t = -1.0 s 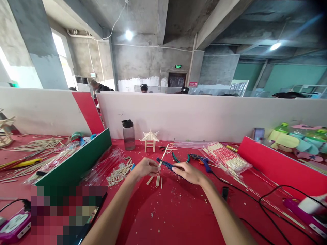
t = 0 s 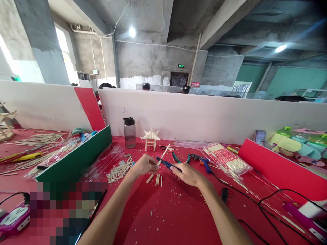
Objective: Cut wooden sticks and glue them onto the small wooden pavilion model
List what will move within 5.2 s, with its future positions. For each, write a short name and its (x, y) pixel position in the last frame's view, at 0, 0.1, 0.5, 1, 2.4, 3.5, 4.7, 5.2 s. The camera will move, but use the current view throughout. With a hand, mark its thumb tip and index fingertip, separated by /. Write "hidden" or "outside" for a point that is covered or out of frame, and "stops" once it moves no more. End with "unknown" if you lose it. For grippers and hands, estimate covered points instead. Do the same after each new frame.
blue-handled cutters: (170, 166) (170, 166) (169, 166) (163, 167) (186, 161) stops
long wooden stick: (163, 154) (164, 155) (163, 156) (160, 157) hidden hidden (158, 164) (158, 164)
short flat wooden piece: (150, 178) (150, 178) (150, 178) (150, 178) hidden hidden (151, 177) (164, 169)
left hand: (163, 169)/(159, 170) (163, 169)/(159, 170) (162, 168)/(158, 169) (157, 171)/(154, 172) (168, 170)/(165, 170) (166, 177)/(168, 166) (148, 184)/(156, 173) (165, 176)/(167, 165)
right hand: (171, 167)/(172, 175) (171, 167)/(172, 175) (170, 167)/(171, 173) (165, 170)/(170, 177) (166, 162)/(165, 163) (167, 167)/(166, 167) stops

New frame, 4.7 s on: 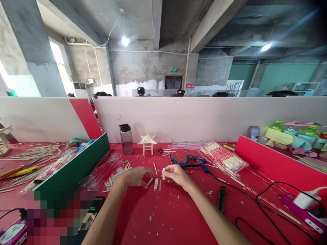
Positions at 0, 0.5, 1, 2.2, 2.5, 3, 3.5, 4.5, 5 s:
long wooden stick: (155, 168) (155, 168) (155, 168) (155, 168) (155, 168) (154, 169) (157, 162) (169, 159) (169, 158)
short wooden stick piece: (163, 174) (164, 172) (163, 173) (164, 173) (165, 183) (166, 184) (164, 176) (166, 166) (167, 165)
short wooden stick piece: hidden hidden hidden (165, 175) (164, 184) stops
short flat wooden piece: (150, 182) (161, 172) (162, 173) hidden hidden hidden hidden hidden hidden
left hand: (147, 188)/(154, 177) (163, 179)/(164, 168) (162, 181)/(166, 161) unknown
right hand: (161, 172)/(163, 173) (162, 171)/(162, 171) (162, 170)/(162, 171) (161, 173)/(162, 169) (163, 182)/(163, 179) (164, 184)/(163, 181) (162, 174)/(164, 171) (168, 162)/(168, 162) (168, 162)/(168, 161)

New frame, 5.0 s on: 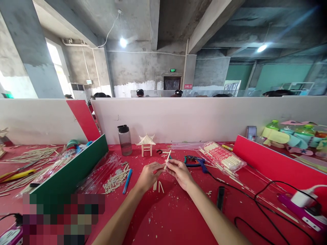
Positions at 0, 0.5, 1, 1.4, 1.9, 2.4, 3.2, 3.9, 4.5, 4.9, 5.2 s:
left hand: (165, 170)/(168, 167) (163, 170)/(167, 167) (161, 171)/(165, 163) (169, 176)/(168, 164) (164, 167)/(164, 170) (126, 162)/(127, 163) (159, 169)/(162, 160) (164, 172)/(168, 166) stops

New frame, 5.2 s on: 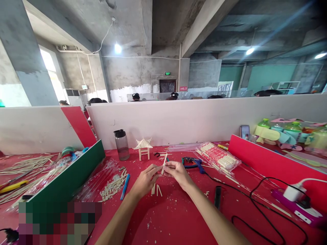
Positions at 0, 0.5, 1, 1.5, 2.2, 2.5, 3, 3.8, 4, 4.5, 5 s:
blue-handled cutters: hidden hidden hidden hidden hidden hidden hidden (178, 175) (177, 174) (174, 170) (170, 177)
long wooden stick: (165, 163) (163, 165) (164, 163) (163, 165) (163, 167) (163, 168) (162, 167) (158, 165) (157, 166) (154, 165) (157, 168)
short wooden stick piece: (162, 171) (161, 173) (162, 171) (161, 173) (162, 174) (162, 175) (161, 173) (157, 172) (157, 172) (153, 171) (155, 175)
left hand: (159, 175)/(165, 167) (161, 177)/(164, 167) (163, 174)/(162, 165) (164, 172)/(161, 168) (167, 175)/(162, 172) (167, 177)/(164, 177) (166, 177)/(163, 177) (161, 173)/(158, 174) (161, 173)/(158, 174) (157, 173)/(154, 174) (158, 178)/(156, 179)
right hand: (163, 167)/(163, 167) (163, 168)/(162, 168) (163, 167)/(163, 167) (161, 169)/(162, 169) (162, 169)/(163, 168) (162, 169)/(163, 168) (162, 169)/(163, 168) (174, 176)/(179, 161) (176, 182)/(179, 164) (174, 172)/(171, 168) (171, 177)/(169, 180)

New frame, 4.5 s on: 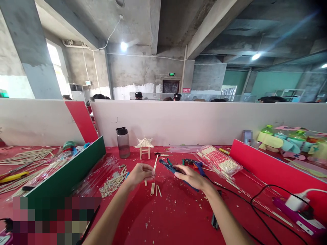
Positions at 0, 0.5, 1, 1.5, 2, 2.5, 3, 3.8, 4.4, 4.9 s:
blue-handled cutters: (175, 171) (171, 177) (170, 176) (169, 177) (168, 176) (166, 175) (162, 177) (165, 178) (174, 192) (174, 192)
long wooden stick: (155, 164) (158, 168) (158, 168) (158, 170) (157, 170) (157, 170) (152, 176) (147, 176) (154, 172) hidden
short wooden stick piece: (154, 170) (156, 174) (155, 174) (155, 176) (155, 176) (154, 176) (152, 178) (146, 177) (153, 173) (161, 171)
left hand: (158, 173)/(155, 173) (159, 177)/(156, 178) (158, 179)/(156, 179) (158, 180)/(156, 180) (158, 179)/(155, 179) (157, 179)/(155, 178) (154, 181)/(152, 181) (149, 180)/(146, 179) (157, 177)/(153, 177) (144, 165)/(144, 165)
right hand: (175, 173)/(172, 168) (172, 177)/(169, 180) (171, 177)/(168, 180) (171, 178)/(167, 181) (170, 177)/(167, 182) (167, 175)/(170, 184) (164, 177)/(168, 184) (164, 179)/(171, 178) (158, 173)/(158, 172) (161, 167)/(161, 170)

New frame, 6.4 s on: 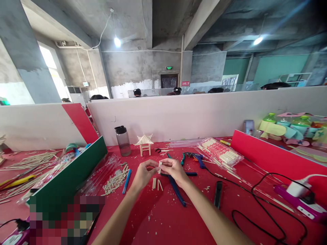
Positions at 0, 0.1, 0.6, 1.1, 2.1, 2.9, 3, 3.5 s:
thin wooden stick: hidden hidden hidden hidden hidden (126, 163) (127, 163) (140, 165)
left hand: (160, 168)/(159, 167) (160, 169)/(160, 164) (160, 175)/(162, 162) (157, 173)/(160, 162) (122, 171)/(124, 170) (131, 160)/(128, 160) (132, 161)/(129, 161) (142, 165)/(139, 158)

